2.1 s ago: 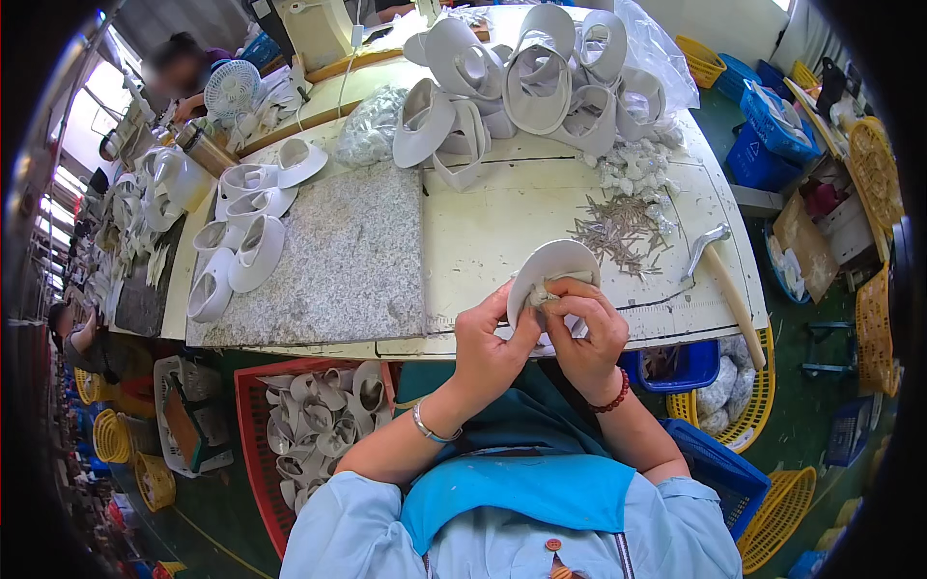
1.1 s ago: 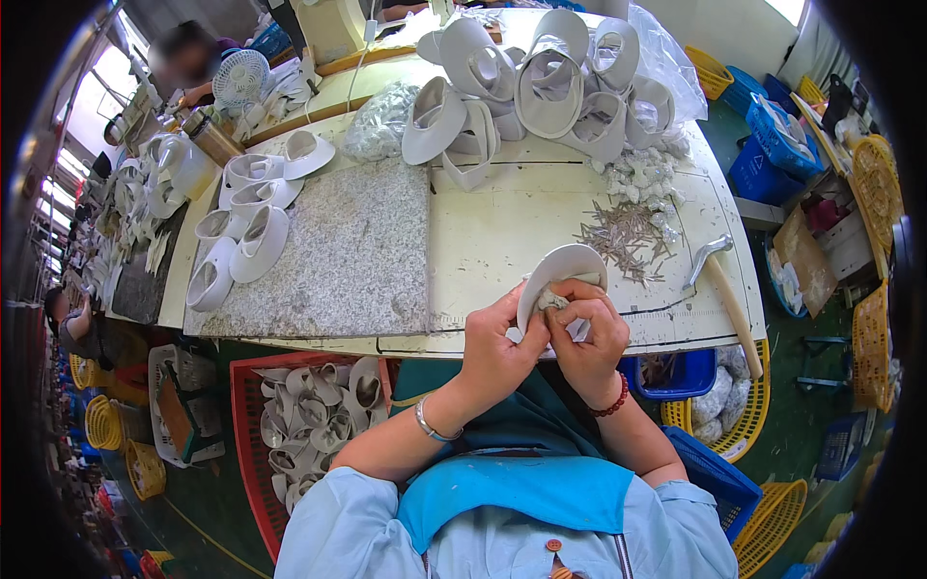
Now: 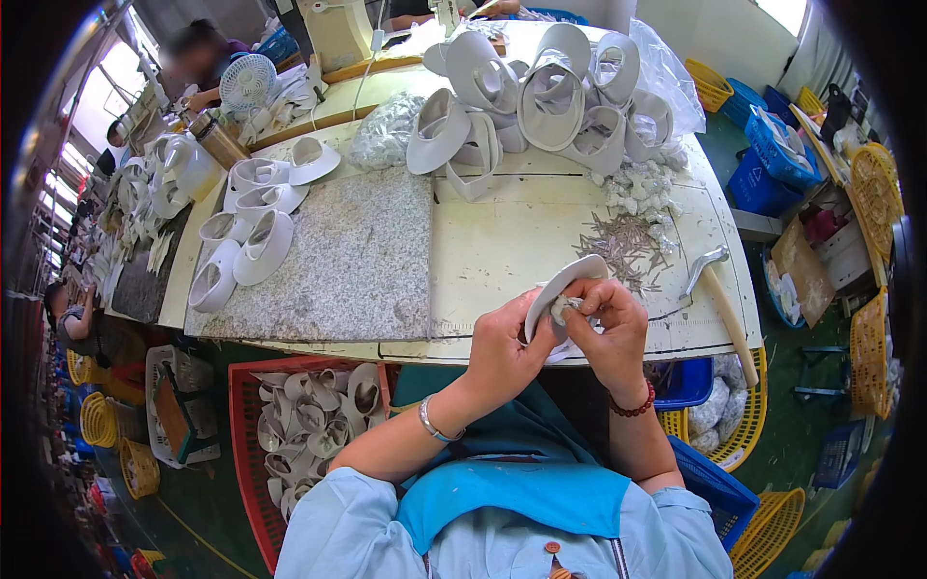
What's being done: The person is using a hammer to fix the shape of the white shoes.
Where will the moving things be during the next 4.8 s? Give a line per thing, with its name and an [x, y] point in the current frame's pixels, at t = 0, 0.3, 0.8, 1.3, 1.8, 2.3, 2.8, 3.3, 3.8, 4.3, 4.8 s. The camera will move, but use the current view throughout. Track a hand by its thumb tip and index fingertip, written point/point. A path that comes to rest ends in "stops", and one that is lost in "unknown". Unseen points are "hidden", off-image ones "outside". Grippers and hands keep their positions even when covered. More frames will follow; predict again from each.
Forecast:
white shoe upper: [562, 291] [560, 301] [560, 312] [559, 324] [554, 323] [556, 328] [552, 325] [555, 323] [561, 320] [457, 264] [389, 282]
left hand: [552, 316]/[557, 298] [550, 310]/[553, 296] [553, 316]/[556, 314] [552, 319]/[559, 305] [547, 312]/[551, 296] [552, 318]/[557, 307] [548, 315]/[554, 303] [556, 330]/[554, 301] [556, 329]/[555, 306] [440, 284]/[448, 267] [392, 330]/[392, 304]
right hand: [566, 313]/[584, 310] [568, 316]/[587, 309] [579, 314]/[609, 276] [578, 326]/[594, 293] [569, 322]/[582, 311] [572, 322]/[587, 316] [568, 321]/[582, 316] [575, 316]/[586, 303] [576, 316]/[587, 299] [706, 291]/[717, 272] [735, 295]/[734, 287]

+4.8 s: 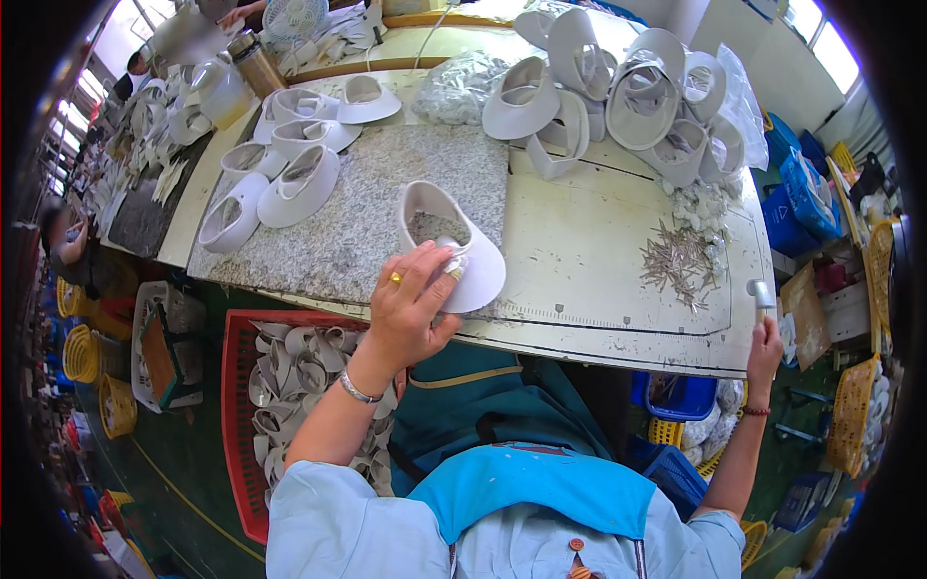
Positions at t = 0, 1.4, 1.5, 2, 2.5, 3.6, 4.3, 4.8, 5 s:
white shoe upper: [453, 249] [466, 256] [468, 257] [466, 258] [452, 281] [476, 313] [481, 312] [450, 251] [440, 245]
hammer with wooden handle: [763, 330] [552, 276] [587, 278] [592, 282] stops
left hand: [446, 302]/[453, 274] [455, 310]/[459, 287] [458, 309]/[460, 288] [464, 328]/[452, 295] [452, 335]/[439, 294] [466, 324]/[456, 308] [470, 321]/[457, 312] [440, 269]/[431, 269] [437, 283]/[434, 280]
right hand: [760, 325]/[759, 317] [541, 291]/[551, 281] [561, 283]/[569, 269] [572, 276]/[577, 254] [500, 300]/[472, 282] [501, 319]/[494, 295] [501, 316]/[498, 297] [480, 295]/[478, 246] [487, 285]/[470, 264]

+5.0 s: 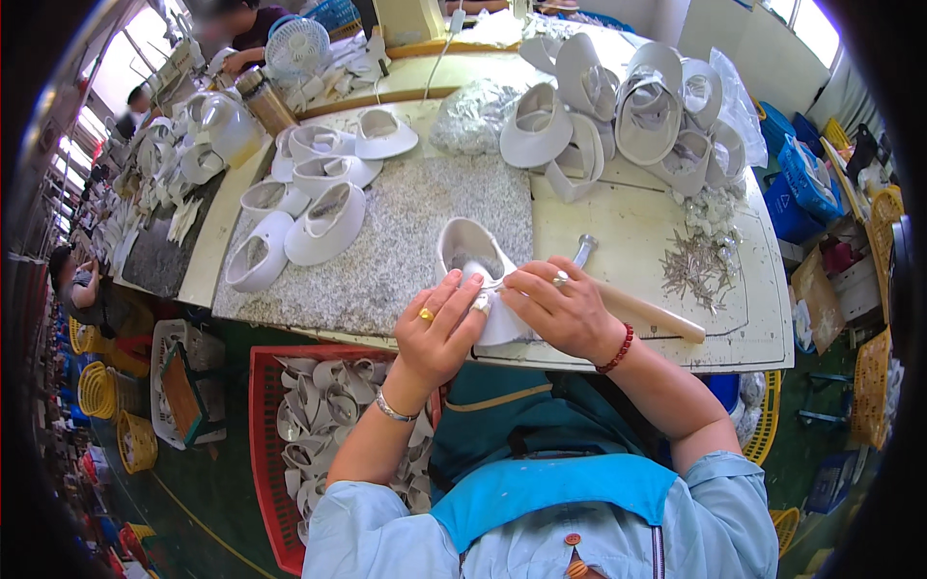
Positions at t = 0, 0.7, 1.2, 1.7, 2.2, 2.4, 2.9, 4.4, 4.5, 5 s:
left hand: [477, 311]/[475, 309] [477, 335]/[471, 315] [478, 337]/[473, 323] [480, 337]/[481, 317] [479, 336]/[483, 316] [479, 338]/[482, 318] [481, 334]/[483, 313] stops
right hand: [524, 309]/[508, 291] [494, 317]/[508, 304] [494, 309]/[509, 306] [500, 323]/[508, 305] [501, 322]/[500, 302] [502, 325]/[499, 302] [503, 326]/[502, 302] [504, 330]/[496, 308] [503, 331]/[494, 311] [615, 300]/[615, 272]

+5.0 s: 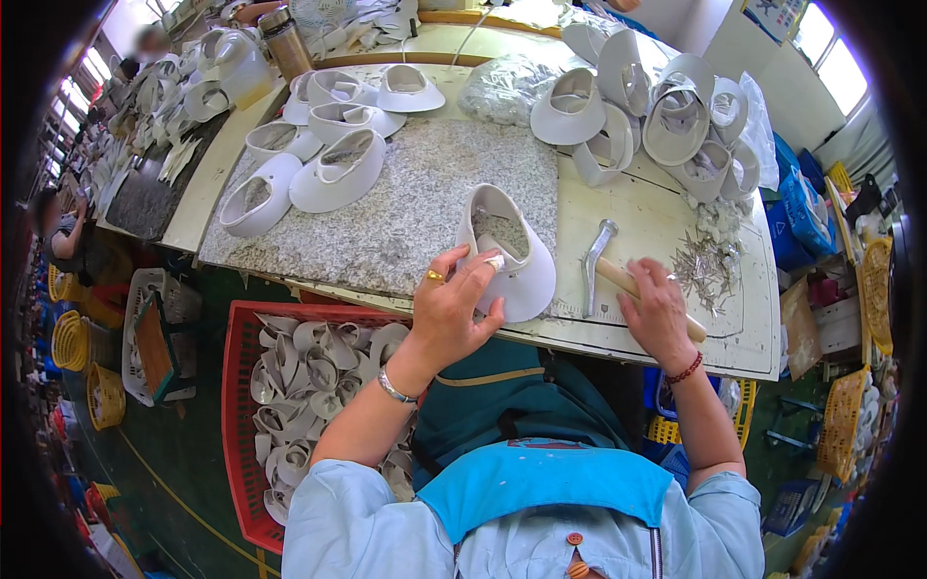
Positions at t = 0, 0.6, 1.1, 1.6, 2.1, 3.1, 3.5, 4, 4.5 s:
white shoe upper: [508, 253] [504, 248] [501, 248] [501, 251] [502, 243] [406, 103] stops
hammer with wooden handle: [627, 284] [571, 270] [576, 262] [597, 256] [574, 277] [740, 349] [748, 345] [754, 339] [757, 340]
white shoe upper: [566, 109] [566, 109] [566, 109] [566, 109] [566, 109] [566, 109] [573, 109] [580, 186] [566, 204]
left hand: [493, 299]/[493, 273] [501, 295]/[495, 264] [504, 295]/[494, 258] [502, 293]/[489, 237] [501, 289]/[492, 238] [428, 137]/[422, 111] [541, 134]/[556, 106] [571, 221]/[590, 172] [628, 251]/[617, 236]
right hand: [626, 289]/[630, 262] [581, 285]/[586, 280] [592, 278]/[589, 268] [601, 277]/[598, 269] [582, 290]/[591, 291] [738, 354]/[741, 351] [743, 346]/[751, 341] [744, 335]/[756, 324] [694, 300]/[702, 292]

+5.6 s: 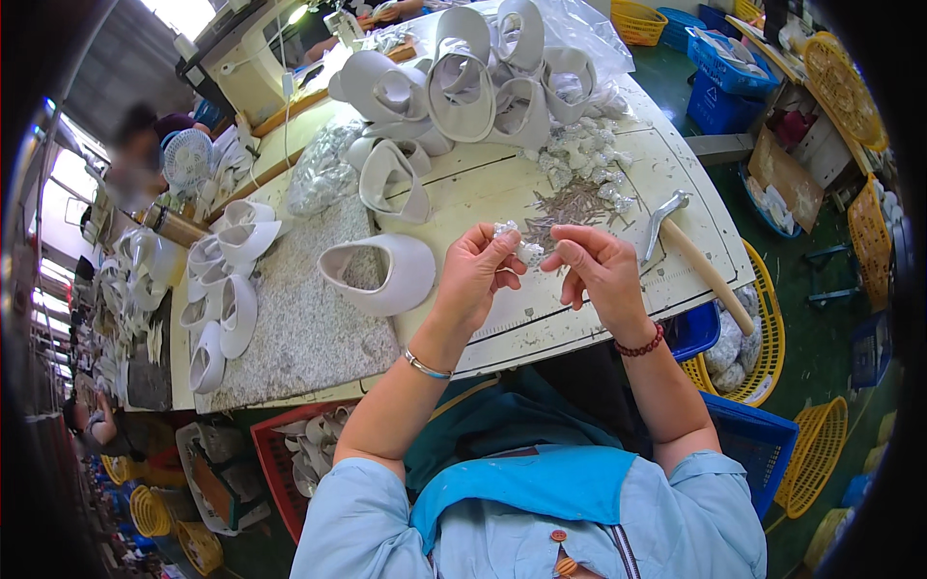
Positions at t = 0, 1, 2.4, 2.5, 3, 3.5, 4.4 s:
small white fabric ornament: [521, 248] [515, 276] [510, 283] [512, 282] [512, 288] [513, 293] [526, 296]
left hand: [511, 230]/[509, 237] [500, 267]/[513, 271] [501, 278]/[520, 294] [499, 278]/[519, 297] [500, 287]/[523, 300] [506, 295]/[525, 305] [524, 306]/[527, 295]
right hand: [565, 240]/[552, 234] [544, 283]/[520, 267] [532, 290]/[524, 276] [533, 290]/[526, 274] [532, 298]/[523, 281] [533, 300]/[521, 284] [545, 301]/[516, 262]

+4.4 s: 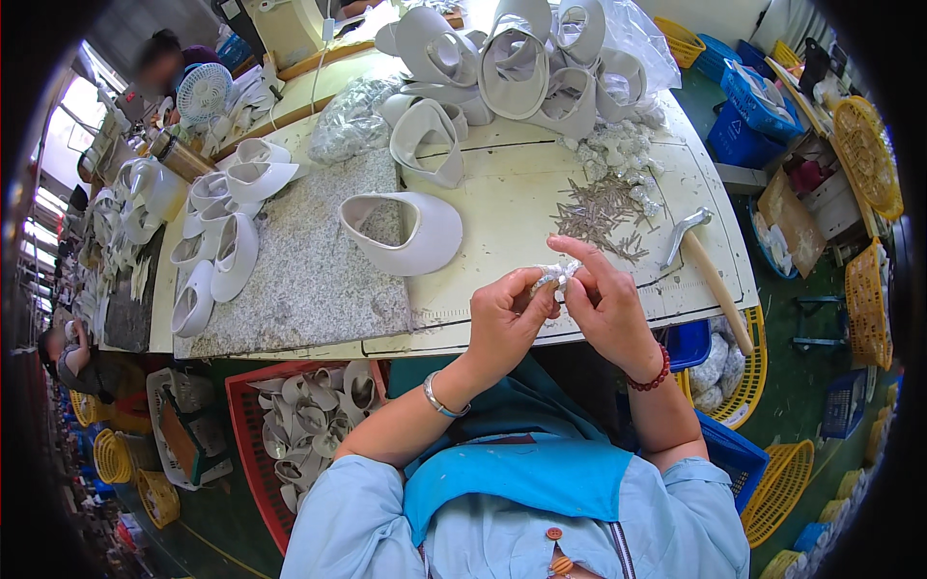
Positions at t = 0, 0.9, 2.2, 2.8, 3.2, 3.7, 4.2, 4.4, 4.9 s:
white shoe upper: [403, 232] [403, 232] [403, 232] [403, 232] [403, 232] [403, 232] [423, 224] [476, 242] [494, 259]
small white fabric ornament: [556, 276] [552, 278] [551, 293] [552, 289] [554, 287] [539, 284] [531, 299] [526, 293] hidden
left hand: [553, 286]/[555, 276] [554, 287]/[549, 279] [553, 299]/[558, 298] [551, 297]/[559, 290] [555, 297]/[563, 284] [538, 289]/[544, 271] [452, 267]/[433, 219] [483, 260]/[469, 222] [474, 253]/[495, 260]
right hand: [573, 284]/[554, 240] [572, 283]/[554, 238] [565, 301]/[548, 267] [561, 303]/[550, 259] [569, 289]/[553, 270] [554, 277]/[547, 265] [549, 287]/[536, 279] [541, 283]/[531, 275] [522, 300]/[519, 294]

